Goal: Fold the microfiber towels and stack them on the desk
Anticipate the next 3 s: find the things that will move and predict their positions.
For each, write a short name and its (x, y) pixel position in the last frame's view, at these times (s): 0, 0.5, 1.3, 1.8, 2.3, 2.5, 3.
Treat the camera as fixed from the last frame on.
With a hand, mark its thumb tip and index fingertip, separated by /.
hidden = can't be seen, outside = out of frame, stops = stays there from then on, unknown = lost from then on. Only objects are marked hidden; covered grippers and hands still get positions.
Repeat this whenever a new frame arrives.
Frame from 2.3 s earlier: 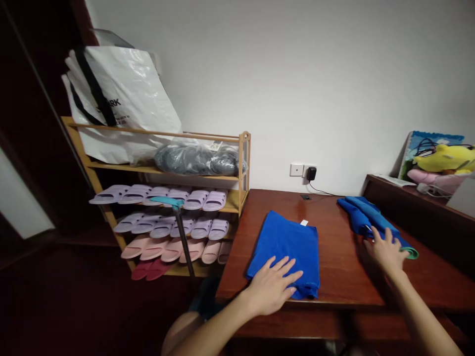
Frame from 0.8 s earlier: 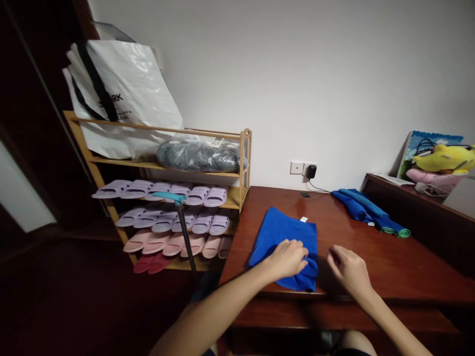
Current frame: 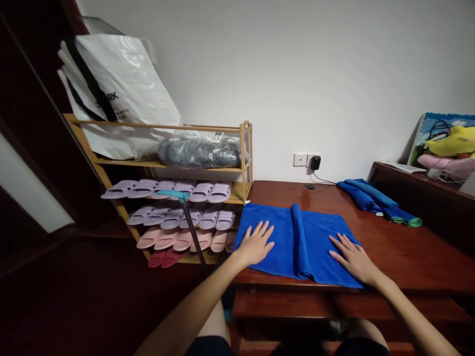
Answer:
blue microfiber towel: (301, 243) (309, 248) (327, 253) (314, 253) (313, 256) (311, 253) (314, 254)
left hand: (272, 242)/(273, 228) (273, 250)/(274, 235) (273, 252)/(275, 237) (266, 220)/(262, 211) (270, 222)/(265, 212) (270, 221)/(265, 212) (275, 222)/(270, 212)
right hand: (334, 252)/(333, 235) (356, 259)/(350, 241) (386, 252)/(380, 239) (355, 229)/(356, 219) (354, 214)/(357, 209) (356, 214)/(360, 210) (368, 212)/(376, 211)

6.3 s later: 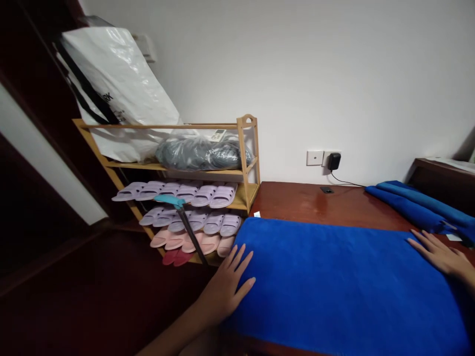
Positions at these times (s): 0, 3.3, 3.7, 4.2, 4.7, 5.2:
blue microfiber towel: (345, 282) (342, 279) (327, 257) (317, 229) (320, 224) (319, 223)
left hand: (252, 280)/(254, 253) (331, 184)/(327, 184) (282, 173)/(279, 167) (261, 159)/(258, 158) (252, 151)/(252, 150) (231, 131)/(230, 130)
right hand: (410, 241)/(411, 232) outside/(456, 319) (424, 219)/(415, 207) (416, 177)/(411, 172) (446, 162)/(441, 154) outside

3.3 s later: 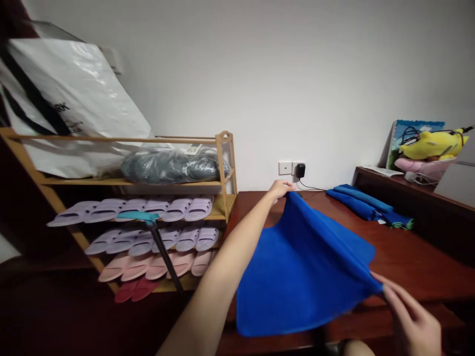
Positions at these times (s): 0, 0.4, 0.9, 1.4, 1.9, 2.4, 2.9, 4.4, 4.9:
blue microfiber towel: (308, 262) (295, 245) (286, 223) (288, 218) (285, 214) (287, 215) (269, 295) (276, 266) (276, 264)
left hand: (298, 189)/(294, 190) (258, 182)/(255, 178) (240, 171)/(238, 170) (234, 165)/(233, 164) (218, 151)/(217, 150) (188, 150)/(186, 149) (191, 180)/(190, 186) (254, 220)/(252, 213) (267, 254)/(267, 233)
right hand: (382, 279)/(374, 271) (350, 206)/(348, 200) (342, 180)/(342, 177) (351, 170)/(353, 166) (361, 159)/(364, 147) unknown

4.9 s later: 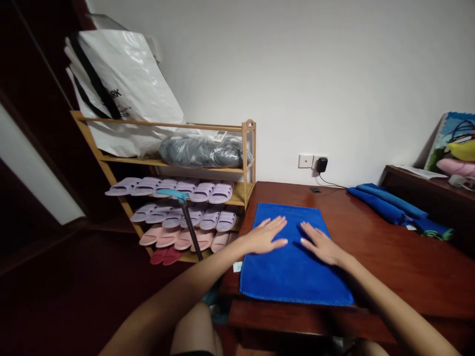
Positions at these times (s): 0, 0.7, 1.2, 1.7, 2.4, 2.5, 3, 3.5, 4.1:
blue microfiber towel: (292, 251) (292, 250) (293, 256) (292, 267) (292, 258) (291, 258) (290, 248) (290, 237) (286, 220)
right hand: (302, 239)/(302, 222) (307, 281)/(301, 251) (311, 295)/(304, 260) (313, 323)/(305, 278) (308, 278)/(307, 249) (307, 270)/(307, 244) (305, 278)/(303, 251) (303, 263)/(307, 243) (294, 241)/(301, 227)

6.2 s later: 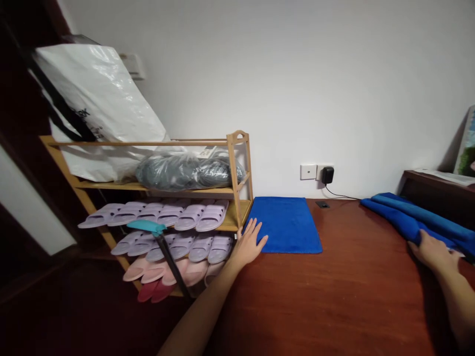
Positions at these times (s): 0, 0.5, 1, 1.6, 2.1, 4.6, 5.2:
blue microfiber towel: (399, 222) (394, 240) (420, 350) outside outside outside outside
left hand: (266, 237)/(263, 223) (265, 235)/(264, 226) (293, 290)/(300, 272) outside outside outside (333, 306)/(336, 278)
right hand: (408, 235)/(418, 228) (405, 259)/(407, 256) (387, 309)/(383, 283) outside/(360, 323) outside outside/(393, 354) (369, 309)/(359, 285)

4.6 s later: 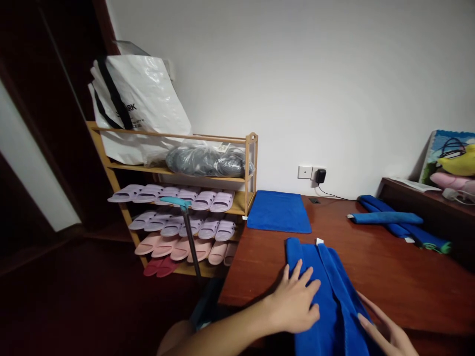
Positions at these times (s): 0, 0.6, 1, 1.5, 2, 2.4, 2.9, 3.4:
blue microfiber towel: (328, 299) (334, 302) (343, 286) (343, 277) (323, 273) (322, 277) (320, 273) (340, 271)
left hand: (323, 311)/(321, 285) (315, 259)/(319, 244) (324, 241)/(334, 235) (340, 266)/(335, 249) (281, 253)/(293, 258) (315, 286)/(317, 266) (295, 258)/(298, 241) (286, 233)/(283, 223)
right hand: (360, 307)/(350, 285) (339, 262)/(335, 250) (351, 251)/(339, 238) (344, 250)/(347, 244) (335, 260)/(337, 247) (339, 263)/(339, 248) (344, 266)/(343, 251) (370, 269)/(367, 254)

